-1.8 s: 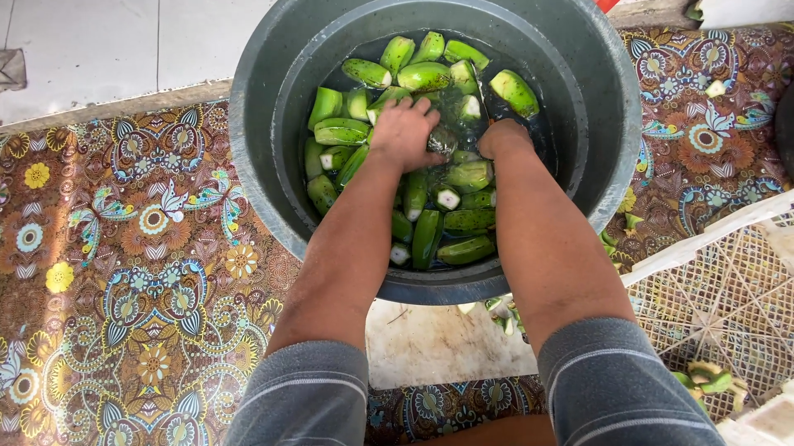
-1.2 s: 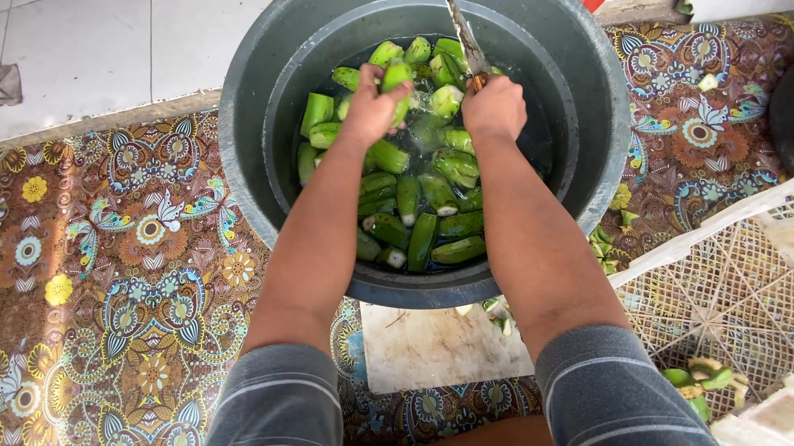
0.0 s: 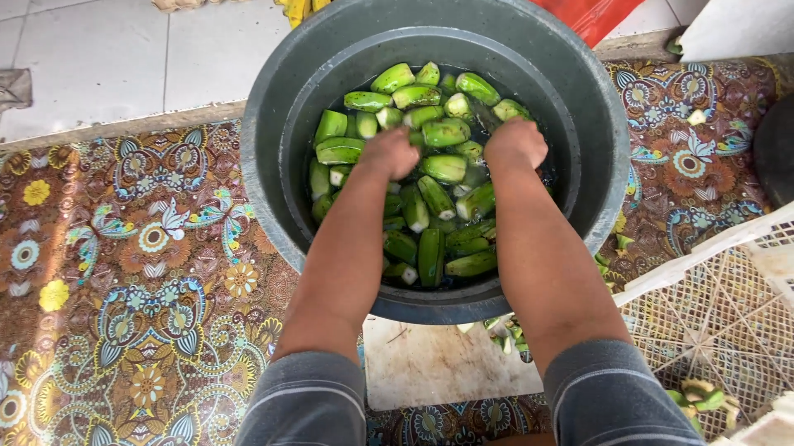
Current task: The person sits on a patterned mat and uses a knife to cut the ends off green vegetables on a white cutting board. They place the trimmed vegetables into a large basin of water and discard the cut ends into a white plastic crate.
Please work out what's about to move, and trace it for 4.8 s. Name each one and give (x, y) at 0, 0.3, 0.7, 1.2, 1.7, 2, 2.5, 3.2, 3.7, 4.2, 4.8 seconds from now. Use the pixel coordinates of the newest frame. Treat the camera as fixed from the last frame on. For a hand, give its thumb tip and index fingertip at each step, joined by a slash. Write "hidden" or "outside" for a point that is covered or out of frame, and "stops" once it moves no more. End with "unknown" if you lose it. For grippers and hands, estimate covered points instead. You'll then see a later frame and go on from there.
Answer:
knife with wooden handle: (489, 121) (505, 77) (480, 73) (475, 114) (432, 271) (423, 358) (443, 382) (428, 362) (440, 331) (447, 326) (434, 349)
green banana with dark patches: hidden (388, 99) (394, 86) (353, 177) (404, 342) (427, 385) (410, 345) (420, 372) (418, 366) (416, 353) (388, 343)
left hand: (416, 151)/(407, 133) (408, 105)/(380, 91) (393, 69)/(381, 53) (337, 161)/(317, 135) (393, 338)/(378, 309) (412, 372)/(387, 316) (418, 371)/(399, 323) (438, 383)/(424, 331) (400, 381)/(407, 325) (417, 362)/(398, 323) (393, 349)/(376, 324)
right hand: (503, 141)/(511, 142) (489, 68)/(490, 95) (471, 114)/(502, 119) (481, 171)/(503, 148) (438, 354)/(448, 342) (436, 396)/(443, 375) (445, 404)/(457, 389) (426, 387)/(431, 374) (435, 378)/(441, 355) (438, 368)/(442, 350) (449, 379)/(451, 381)

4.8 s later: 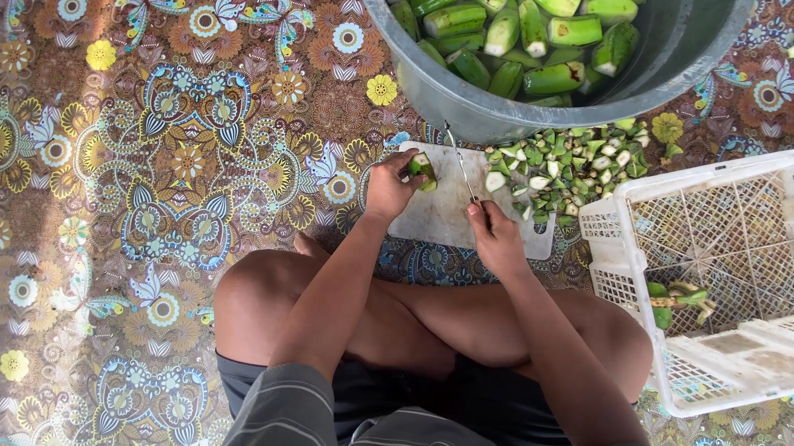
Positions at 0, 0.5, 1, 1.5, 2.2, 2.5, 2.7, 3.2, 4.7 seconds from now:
knife with wooden handle: (466, 181) (479, 196) (473, 194) (461, 205) (472, 189) (473, 187) (469, 190) (471, 186) (494, 183)
left hand: (424, 179)/(416, 151) (424, 177)/(417, 151) (424, 177)/(416, 152) (424, 176)/(418, 152) (425, 174)/(428, 150) (426, 172)/(434, 151) (439, 167)/(431, 158) (427, 157)/(436, 161) (409, 146)/(405, 169)
right hand: (473, 207)/(471, 216) (493, 221)/(484, 227) (489, 217)/(479, 223) (483, 226)/(476, 230) (483, 218)/(494, 207) (484, 220)/(497, 204) (481, 221)/(494, 204) (482, 217)/(496, 202) (499, 214)/(506, 209)

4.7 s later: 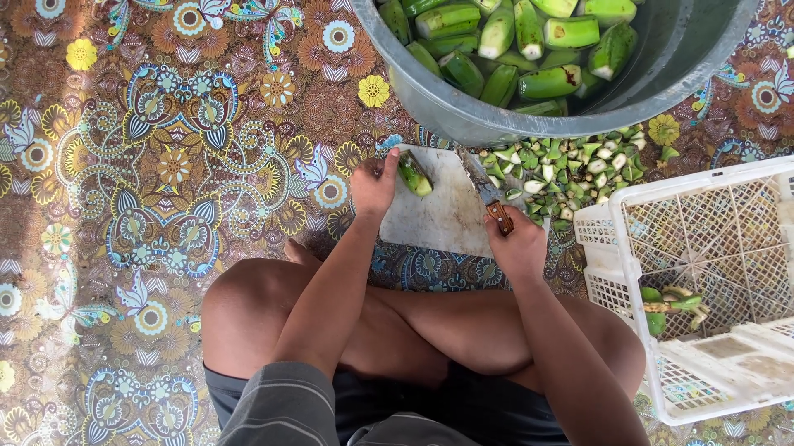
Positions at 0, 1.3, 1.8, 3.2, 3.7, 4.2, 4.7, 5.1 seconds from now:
knife with wooden handle: (484, 190) (484, 188) (487, 186) (444, 210) (444, 211) (445, 209) (450, 210) (453, 218)
green banana with dark patches: (413, 173) (447, 174) (447, 174) (415, 174) stops
left hand: (398, 152)/(394, 174) (433, 158)/(437, 136) (389, 110)/(378, 107) (418, 179)/(410, 154) stops
right hand: (489, 222)/(496, 215) (492, 218)/(498, 214) (496, 214)/(499, 210) (462, 236)/(457, 246) (459, 235)/(455, 246) (462, 234)/(457, 247) (468, 234)/(463, 248) (470, 235)/(465, 249)

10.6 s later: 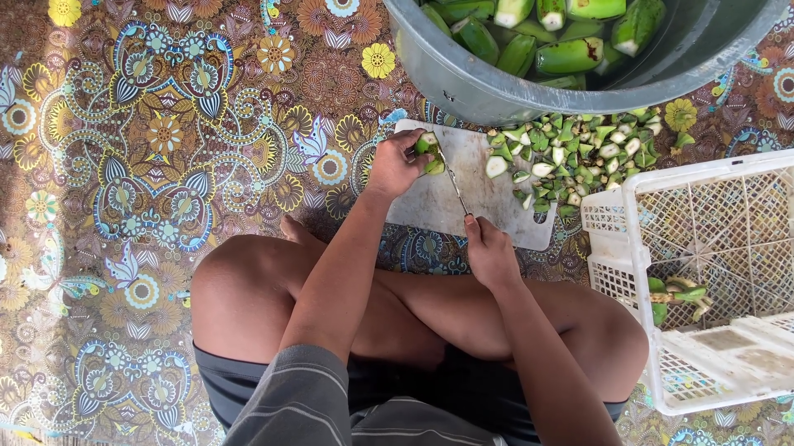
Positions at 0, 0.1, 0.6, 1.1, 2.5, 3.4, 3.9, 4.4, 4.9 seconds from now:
knife with wooden handle: (457, 191) (456, 192) (458, 204) (465, 209) hidden hidden (604, 209) stops
green banana with dark patches: (429, 152) (429, 153) (428, 153) (425, 153) (488, 158) (480, 164) (483, 167) (477, 174) (472, 171)
left hand: (427, 157)/(423, 132) (427, 157)/(422, 132) (426, 158)/(422, 132) (422, 153)/(412, 130) (431, 127)/(426, 108) (454, 134)/(454, 144) (502, 158)/(475, 181) (482, 154)/(467, 184) (465, 155)/(464, 193)
right hand: (473, 217)/(467, 241) (473, 218)/(467, 241) (474, 225)/(468, 242) (472, 226)/(475, 241) (507, 149)/(505, 149) (494, 154)/(493, 151) (500, 160)/(504, 157) (494, 156)/(477, 157) (491, 153)/(474, 175)

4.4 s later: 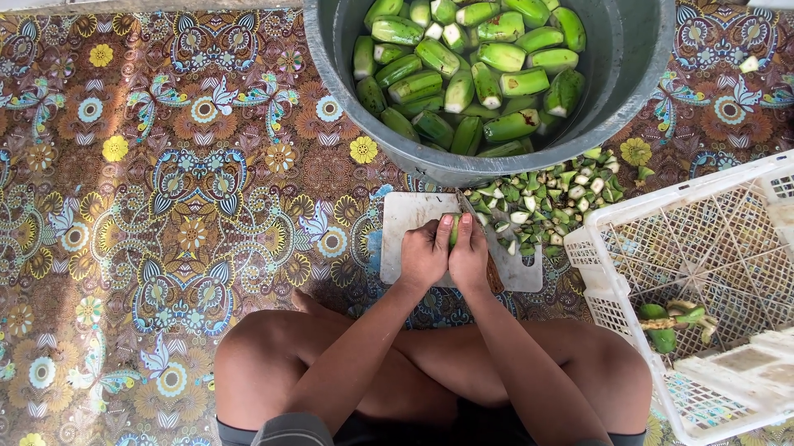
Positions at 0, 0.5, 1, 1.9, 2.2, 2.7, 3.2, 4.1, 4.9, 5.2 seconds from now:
green banana with dark patches: (454, 232) (447, 231) (442, 229) (456, 225) (468, 222) (456, 227) (443, 230) (437, 241) (464, 226) (467, 226)
left hand: (450, 216)/(445, 242) (438, 218)/(445, 250) (432, 218)/(441, 251) (448, 223)/(447, 241) (460, 233)/(459, 242) (455, 225)/(453, 247) (437, 213)/(437, 231) (433, 211)/(435, 238) (449, 228)/(457, 256) (455, 225)/(464, 254)
right hand: (467, 215)/(456, 217) (460, 213)/(452, 234) (452, 218)/(447, 231) (478, 214)/(473, 210) (493, 213)/(482, 210) (478, 200)/(456, 212) (454, 211)/(448, 219) (456, 221)/(443, 229) (484, 195)/(471, 211) (487, 199)/(471, 212)

